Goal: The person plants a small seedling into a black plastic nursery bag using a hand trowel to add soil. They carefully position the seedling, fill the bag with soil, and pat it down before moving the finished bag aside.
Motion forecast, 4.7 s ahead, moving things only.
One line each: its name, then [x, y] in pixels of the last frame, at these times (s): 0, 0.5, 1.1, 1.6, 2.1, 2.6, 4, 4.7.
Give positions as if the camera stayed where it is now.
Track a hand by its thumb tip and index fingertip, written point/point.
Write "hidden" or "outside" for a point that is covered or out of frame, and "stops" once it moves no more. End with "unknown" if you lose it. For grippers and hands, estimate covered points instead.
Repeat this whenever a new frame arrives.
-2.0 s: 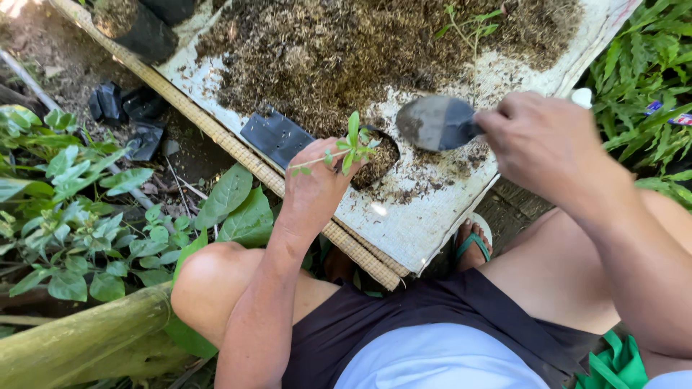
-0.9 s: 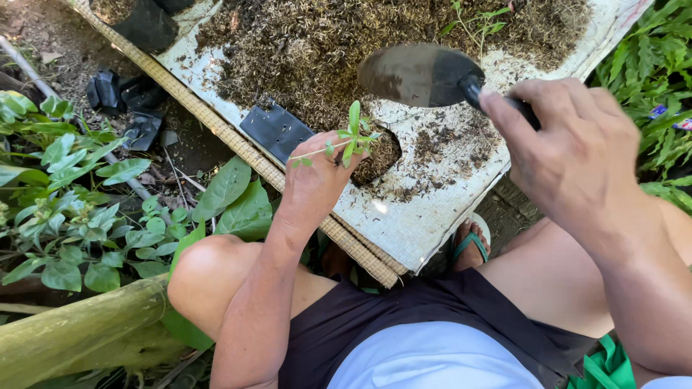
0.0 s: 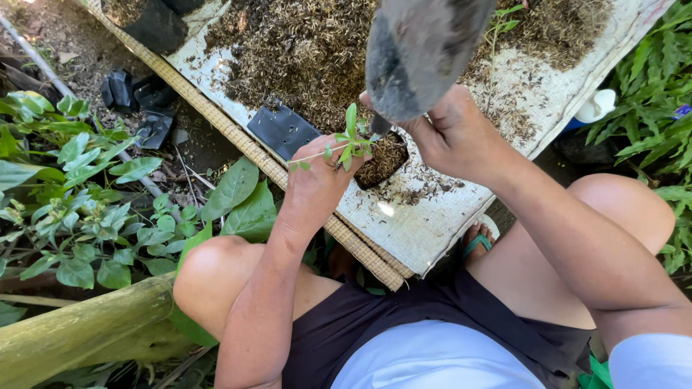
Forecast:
metal hand trowel with black handle: [416, 59] [446, 71] [481, 97] [434, 153] [486, 81] [444, 71] [429, 183] [469, 154]
small green seedling: [350, 142] [361, 137] [364, 132] [367, 124] [367, 132] [366, 129] [372, 111] [360, 112]
left hand: [369, 153]/[356, 148] [367, 147]/[367, 149] [364, 144]/[366, 148] [367, 138]/[371, 136] [368, 150]/[372, 147] [374, 147]/[370, 143] [362, 130]/[363, 129] [368, 138]/[364, 124]
right hand: [395, 104]/[362, 100] [392, 103]/[382, 109] [409, 129]/[396, 127] [393, 155]/[379, 145] [410, 122]/[397, 106] [391, 117]/[377, 112] [391, 204]/[359, 171] [417, 189]/[383, 157]

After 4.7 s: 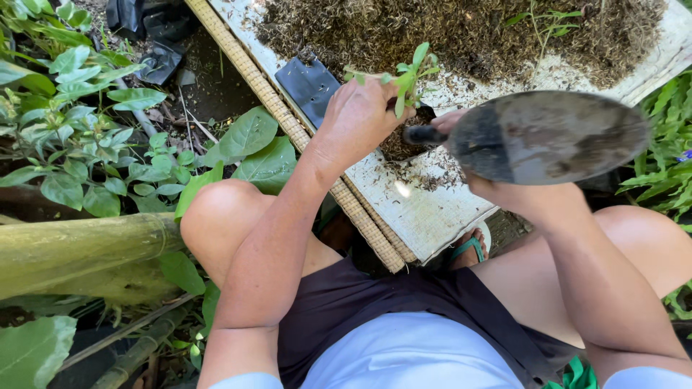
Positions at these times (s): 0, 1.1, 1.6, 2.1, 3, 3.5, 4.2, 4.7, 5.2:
metal hand trowel with black handle: [530, 137] [523, 93] [520, 74] [549, 115] [530, 151] [518, 143] [543, 122] [548, 98] [533, 72]
small green seedling: [410, 79] [406, 89] [406, 99] [404, 89] [412, 84] [415, 84] [411, 90] [409, 97] [407, 96]
left hand: [412, 108]/[409, 93] [412, 111]/[412, 106] [411, 120]/[397, 118] [409, 115]/[396, 108] [408, 107]/[393, 102] [412, 112]/[400, 102] [404, 110]/[391, 115] [406, 119]/[402, 108] [407, 122]/[400, 108]
right hand: [463, 166]/[436, 125] [457, 118]/[441, 85] [440, 105]/[439, 88] [462, 139]/[445, 116] [455, 175]/[426, 139] [460, 170]/[428, 133] [469, 146]/[448, 123] [462, 118]/[448, 103] [442, 102]/[434, 91]

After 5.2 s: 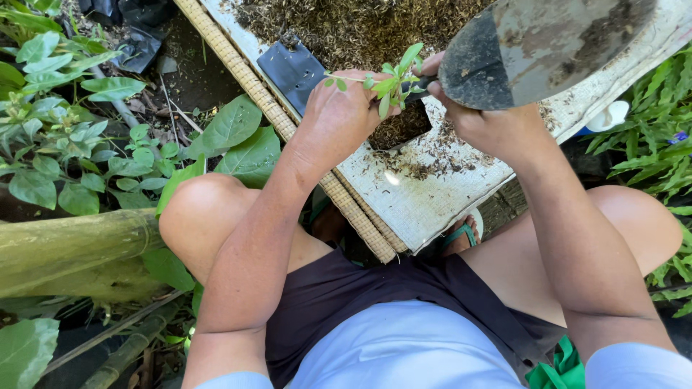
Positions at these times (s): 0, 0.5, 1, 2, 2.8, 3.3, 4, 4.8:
metal hand trowel with black handle: [524, 52] [523, 48] [555, 71] [492, 154] [485, 148] [523, 116] outside [483, 52]
small green seedling: [395, 81] [395, 85] [395, 62] [400, 70] [401, 75] [394, 79] [383, 80] [391, 82]
right hand: [431, 86]/[422, 75] [434, 82]/[427, 73] [458, 108]/[448, 84] [427, 176]/[403, 134] [439, 177]/[405, 143] [461, 145]/[427, 112] [520, 37]/[551, 33] [506, 66]/[518, 65]

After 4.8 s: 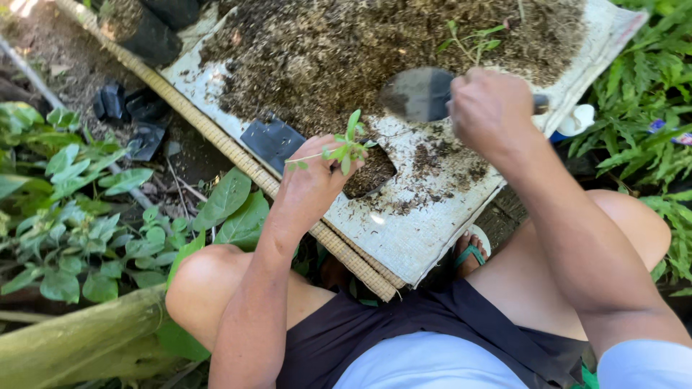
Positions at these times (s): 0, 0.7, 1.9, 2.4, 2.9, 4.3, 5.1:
metal hand trowel with black handle: [432, 96] [446, 117] [420, 124] [409, 76] [436, 75] [428, 89] [410, 96]
small green seedling: [348, 144] [352, 147] [347, 153] [349, 144] [358, 135] [354, 129] [343, 76]
soil-filled black plastic nursery bag: [369, 172] [369, 172] [369, 172] [369, 172] [369, 172] [368, 161] [359, 151]
left hand: [363, 155]/[356, 161] [363, 161]/[351, 166] [362, 164]/[352, 164] [349, 153]/[346, 143] [344, 142]/[349, 132] [376, 199]/[368, 182] [361, 161]/[359, 165]
right hand: [454, 105]/[467, 101] [481, 117]/[498, 141] [452, 132]/[467, 124] [436, 129]/[439, 118] [389, 121]/[377, 112] [380, 130]/[375, 116] [382, 128]/[373, 135]

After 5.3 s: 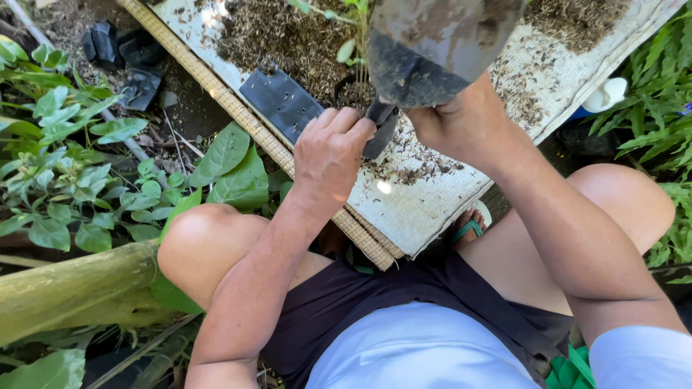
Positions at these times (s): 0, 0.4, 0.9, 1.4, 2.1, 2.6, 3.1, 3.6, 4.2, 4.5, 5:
metal hand trowel with black handle: [432, 52] [417, 61] [508, 35] [418, 76] [421, 78] [415, 64] [415, 64] [420, 79] [419, 79] [452, 72] [460, 90]
small green seedling: [355, 24] [352, 11] [342, 25] [340, 26] [357, 91] [355, 88] [373, 107] [363, 97] [363, 97] [375, 80] [390, 36]
soil-filled black plastic nursery bag: [368, 113] [376, 125] [379, 112] [382, 113] [392, 137] [376, 139] [381, 143] [387, 137] [387, 137] [389, 130] [391, 127]
left hand: [368, 129]/[365, 132] [376, 125]/[370, 133] [384, 116]/[375, 116] [381, 86]/[380, 90] [384, 149]/[385, 146] [359, 130]/[352, 117] [368, 137]/[366, 135] [354, 131]/[349, 115] [350, 158]/[367, 151] [365, 153]/[367, 152] [373, 140]/[373, 139]
right hand: [398, 87]/[382, 92] [398, 99]/[387, 104] [460, 55]/[458, 58] [432, 109]/[452, 109] [447, 124]/[457, 109] [385, 137]/[383, 116] [394, 156]/[397, 124] [454, 125]/[471, 109] [444, 96]/[452, 82] [500, 94]/[498, 75] [527, 123]/[526, 87]

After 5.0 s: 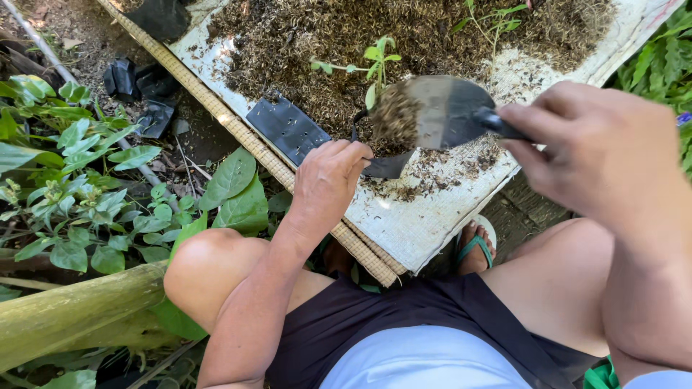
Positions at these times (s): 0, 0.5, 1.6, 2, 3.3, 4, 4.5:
metal hand trowel with black handle: [443, 113] [456, 98] [463, 129] [443, 127] [466, 107] [464, 92] [476, 102]
small green seedling: [377, 67] [361, 103] [366, 106] [365, 107] [355, 112] [359, 113] [360, 117]
soil-filled black plastic nursery bag: [384, 148] [382, 152] [371, 163] [375, 159] [379, 160] stops
left hand: [367, 161]/[367, 160] [361, 173]/[361, 171] [348, 166]/[345, 178] [345, 164]/[345, 179] [351, 137]/[350, 139] [361, 151]/[355, 149] [365, 160]/[351, 146]
right hand: [509, 141]/[506, 108] [527, 117]/[528, 95] [384, 150]/[385, 159] [393, 143]/[394, 152] [401, 123]/[395, 131] [397, 125]/[397, 125] [401, 128]/[400, 132]

